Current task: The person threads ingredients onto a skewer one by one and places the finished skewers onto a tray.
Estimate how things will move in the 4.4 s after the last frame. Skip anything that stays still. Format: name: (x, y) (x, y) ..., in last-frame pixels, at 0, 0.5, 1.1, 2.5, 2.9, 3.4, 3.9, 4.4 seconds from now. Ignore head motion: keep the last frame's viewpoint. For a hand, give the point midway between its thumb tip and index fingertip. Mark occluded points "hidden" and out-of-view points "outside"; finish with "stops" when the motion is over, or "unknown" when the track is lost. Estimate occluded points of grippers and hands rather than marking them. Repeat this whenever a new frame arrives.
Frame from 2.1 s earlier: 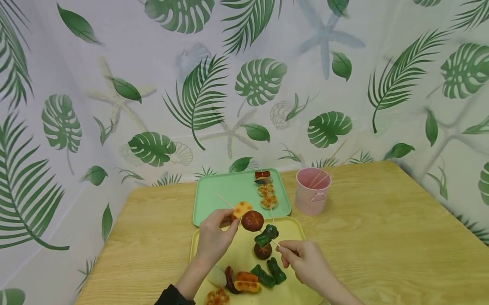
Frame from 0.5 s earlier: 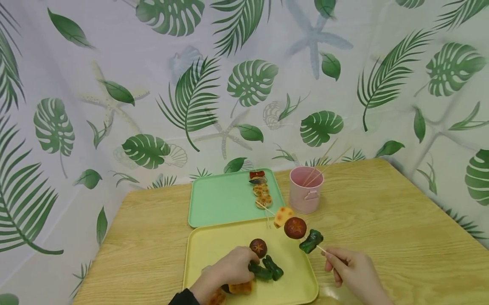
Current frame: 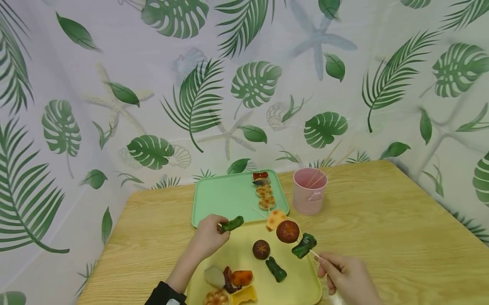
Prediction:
wooden skewer with mushroom and green pepper: (294, 236) (271, 246) (271, 242) (266, 236) (260, 233) (257, 241) (259, 240) (258, 224)
yellow toy food slice with grill spots: (276, 220) (252, 230) (253, 227) (247, 222) (242, 217) (244, 223) (251, 221) (250, 208)
green toy pepper: (232, 224) (221, 212) (224, 212) (224, 214) (229, 213) (231, 216) (242, 211) (240, 198)
left hand: (239, 222) (230, 211) (234, 211) (234, 213) (239, 211) (239, 214) (249, 207) (231, 218)
right hand: (317, 251) (297, 256) (298, 253) (292, 248) (284, 245) (281, 257) (277, 262) (275, 246)

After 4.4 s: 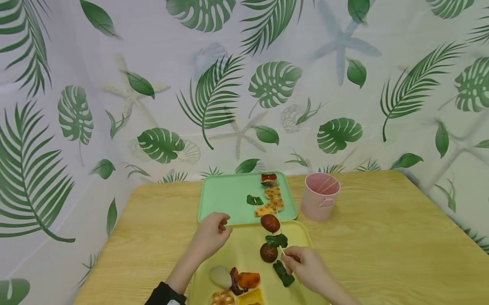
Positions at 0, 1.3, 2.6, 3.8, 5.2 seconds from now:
wooden skewer with mushroom and green pepper: (272, 228) (256, 197) stops
yellow toy food slice with grill spots: (264, 211) (254, 187) stops
green toy pepper: (254, 200) (251, 182) stops
wooden skewer: hidden hidden (333, 177) (312, 218) (266, 253)
toy fish piece with white underside: (221, 276) (224, 277) (229, 261) (229, 223) (244, 220)
left hand: (241, 219) (230, 266) (236, 254) (237, 221) (249, 219)
right hand: (286, 251) (266, 210) (346, 172) (321, 222) (274, 252)

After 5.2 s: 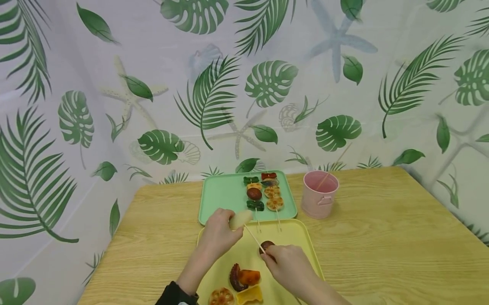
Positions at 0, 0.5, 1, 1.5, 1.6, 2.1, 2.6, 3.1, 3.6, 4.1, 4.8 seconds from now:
wooden skewer: (264, 252) (260, 243) (260, 241) (255, 230) (256, 230) (264, 228) (288, 225) (284, 232) (283, 239) (268, 257) (267, 256)
toy fish piece with white underside: (241, 219) (245, 223) (239, 220) (254, 228) (254, 229) (264, 228) (297, 235) (293, 240) (291, 248) (276, 265) (274, 263)
dark red toy octopus tentacle: (235, 277) (235, 277) (235, 277) (235, 277) (235, 277) (235, 277) (235, 274) (237, 268) (218, 229) (222, 221) (224, 223)
left hand: (247, 218) (250, 220) (245, 218) (259, 224) (260, 224) (257, 233) (240, 270) (245, 256) (227, 220) (230, 214) (232, 214)
right hand: (271, 250) (269, 243) (284, 257) (279, 245) (278, 243) (283, 243) (315, 249) (312, 254) (311, 263) (300, 275) (295, 273)

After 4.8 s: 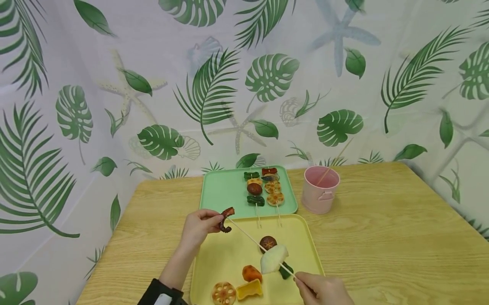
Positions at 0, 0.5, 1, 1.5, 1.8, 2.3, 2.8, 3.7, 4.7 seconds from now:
wooden skewer: (267, 252) (263, 249) (262, 249) (262, 244) (262, 244) (253, 234) (253, 225) stops
toy fish piece with white underside: (274, 258) (270, 257) (268, 256) (271, 252) (270, 251) (262, 242) (262, 236) stops
dark red toy octopus tentacle: (225, 219) (224, 216) (221, 215) (222, 214) (222, 215) (235, 218) (252, 229) (249, 231) (248, 228)
left hand: (232, 210) (231, 209) (229, 209) (229, 209) (230, 212) (241, 212) (258, 220) (254, 220) (253, 218)
right hand: (295, 269) (294, 270) (292, 272) (293, 263) (294, 262) (283, 257) (277, 248) (277, 246) (279, 243)

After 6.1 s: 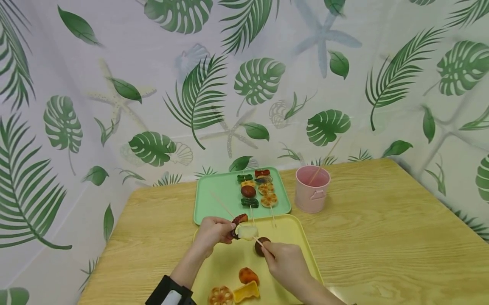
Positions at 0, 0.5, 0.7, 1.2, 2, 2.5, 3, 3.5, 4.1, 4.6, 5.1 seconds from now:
wooden skewer: (241, 225) (240, 228) (239, 226) (238, 224) (240, 223) (240, 219) (263, 215) (277, 220) (278, 218) (263, 234) (261, 236)
toy fish piece with white underside: (247, 231) (244, 234) (245, 233) (246, 234) (249, 231) (249, 227) (274, 223) (287, 230) (288, 228) (278, 244) (276, 246)
dark red toy octopus tentacle: (238, 225) (235, 227) (236, 225) (236, 225) (237, 222) (236, 219) (259, 216) (272, 222) (272, 220) (260, 238) (258, 239)
yellow rectangular toy food slice: (246, 292) (246, 292) (246, 292) (246, 292) (246, 292) (246, 292) (246, 292) (247, 290) (218, 208) (216, 198) (217, 201)
left hand: (244, 219) (242, 222) (242, 220) (242, 220) (244, 217) (243, 215) (251, 239) (248, 285) (226, 207) (225, 199) (225, 201)
right hand: (268, 244) (265, 244) (265, 244) (265, 246) (269, 242) (268, 240) (292, 235) (304, 241) (305, 239) (300, 254) (296, 254)

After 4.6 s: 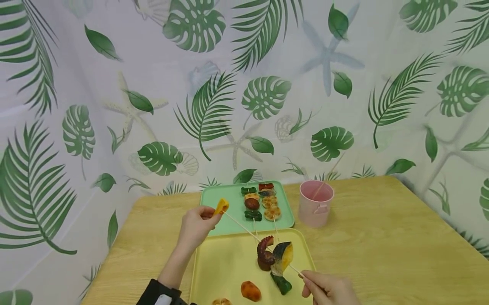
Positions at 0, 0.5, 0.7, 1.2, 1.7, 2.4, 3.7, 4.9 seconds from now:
wooden skewer: (267, 246) (265, 247) (264, 249) (261, 247) (258, 245) (254, 235) (285, 245) (271, 259)
toy fish piece with white underside: (282, 257) (279, 258) (277, 258) (274, 257) (270, 255) (266, 245) (299, 256) (288, 273)
dark red toy octopus tentacle: (264, 249) (262, 250) (260, 250) (257, 249) (254, 247) (250, 237) (282, 248) (270, 263)
yellow rectangular toy food slice: (221, 208) (222, 210) (222, 212) (224, 218) (227, 219) (242, 222) (272, 233) (260, 248)
orange toy chicken wing: (251, 291) (251, 291) (251, 291) (251, 291) (251, 291) (251, 291) (250, 290) (228, 222)
left hand: (229, 209) (229, 211) (230, 213) (233, 217) (236, 219) (248, 223) (256, 280) (233, 215)
right hand: (303, 267) (299, 267) (298, 268) (295, 265) (291, 264) (287, 257) (319, 265) (311, 283)

